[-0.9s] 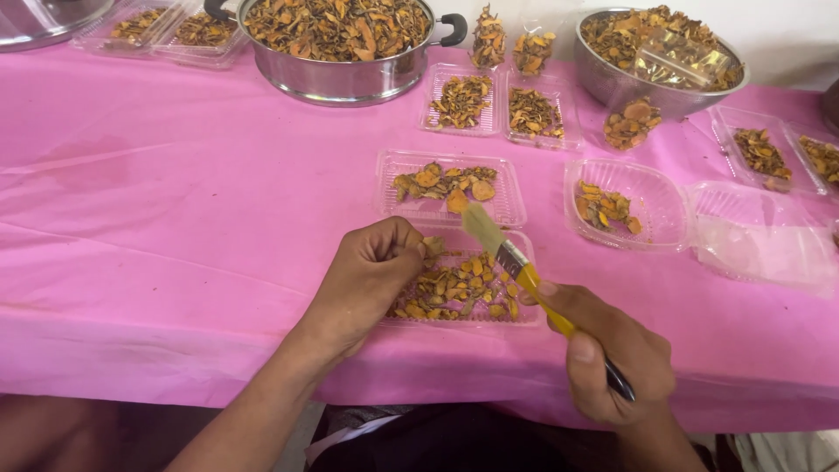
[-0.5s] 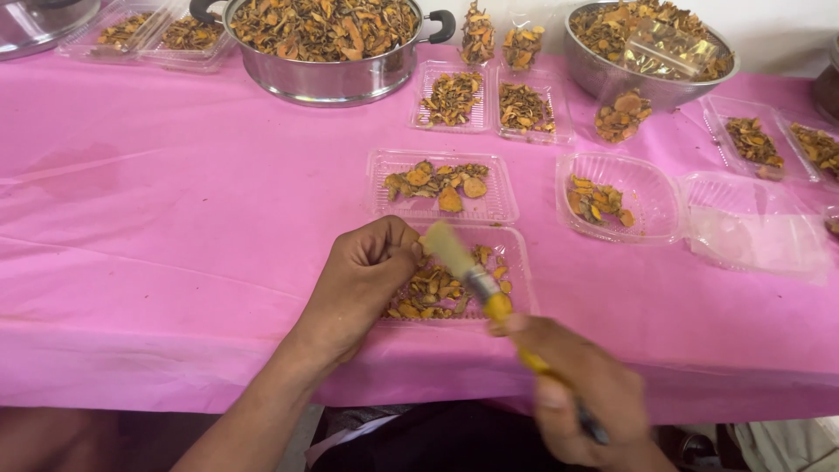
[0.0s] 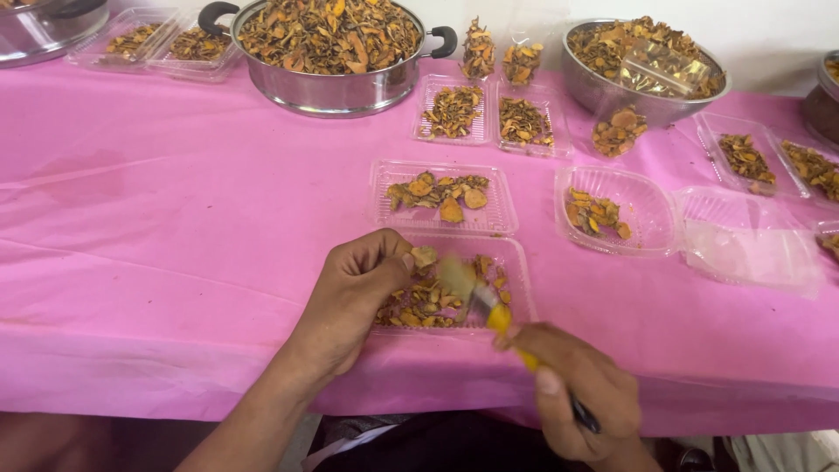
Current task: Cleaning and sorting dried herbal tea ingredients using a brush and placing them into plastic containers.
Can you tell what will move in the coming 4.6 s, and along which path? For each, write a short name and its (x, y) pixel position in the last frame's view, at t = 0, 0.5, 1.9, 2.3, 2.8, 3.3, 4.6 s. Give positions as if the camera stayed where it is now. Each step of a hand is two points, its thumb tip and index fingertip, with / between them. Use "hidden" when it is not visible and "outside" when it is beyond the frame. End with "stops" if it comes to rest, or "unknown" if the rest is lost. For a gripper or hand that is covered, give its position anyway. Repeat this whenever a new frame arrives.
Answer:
yellow-handled paintbrush: (511, 333) (481, 260) (534, 336) (501, 347) (533, 312) (625, 181) (514, 220)
roundish dried herb slice: (422, 257) (450, 280) (435, 258) (434, 255) (442, 257) (589, 195) hidden
left hand: (414, 259)/(403, 283) (441, 285)/(425, 306) (425, 262)/(409, 290) (429, 260)/(417, 287) (430, 271)/(424, 290) (387, 254)/(391, 252) (376, 264)/(381, 260)
right hand: (536, 369)/(511, 337) (472, 286)/(464, 279) (558, 365)/(534, 339) (531, 388)/(514, 357) (530, 337)/(510, 319) (591, 198)/(595, 206) (473, 272)/(466, 269)

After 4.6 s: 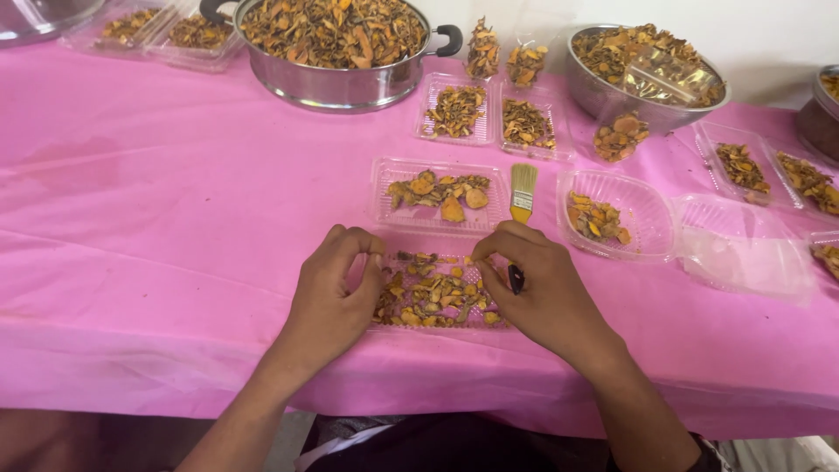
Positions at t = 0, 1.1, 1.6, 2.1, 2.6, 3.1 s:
yellow-handled paintbrush: (520, 223) (566, 258) (533, 315) (483, 261) (545, 268) (532, 327)
narrow dried herb slice: (468, 260) (435, 245) (425, 262) (451, 288) (442, 273) hidden
left hand: (379, 263)/(385, 258) (423, 261)/(419, 278) (426, 271)/(412, 292) (448, 286)/(420, 311) (435, 286)/(423, 305) (434, 270)/(420, 296)
right hand: (478, 274)/(471, 271) (599, 282)/(555, 248) (593, 321)/(536, 302) (469, 297)/(460, 274) (536, 282)/(532, 253) (560, 345)/(541, 308)

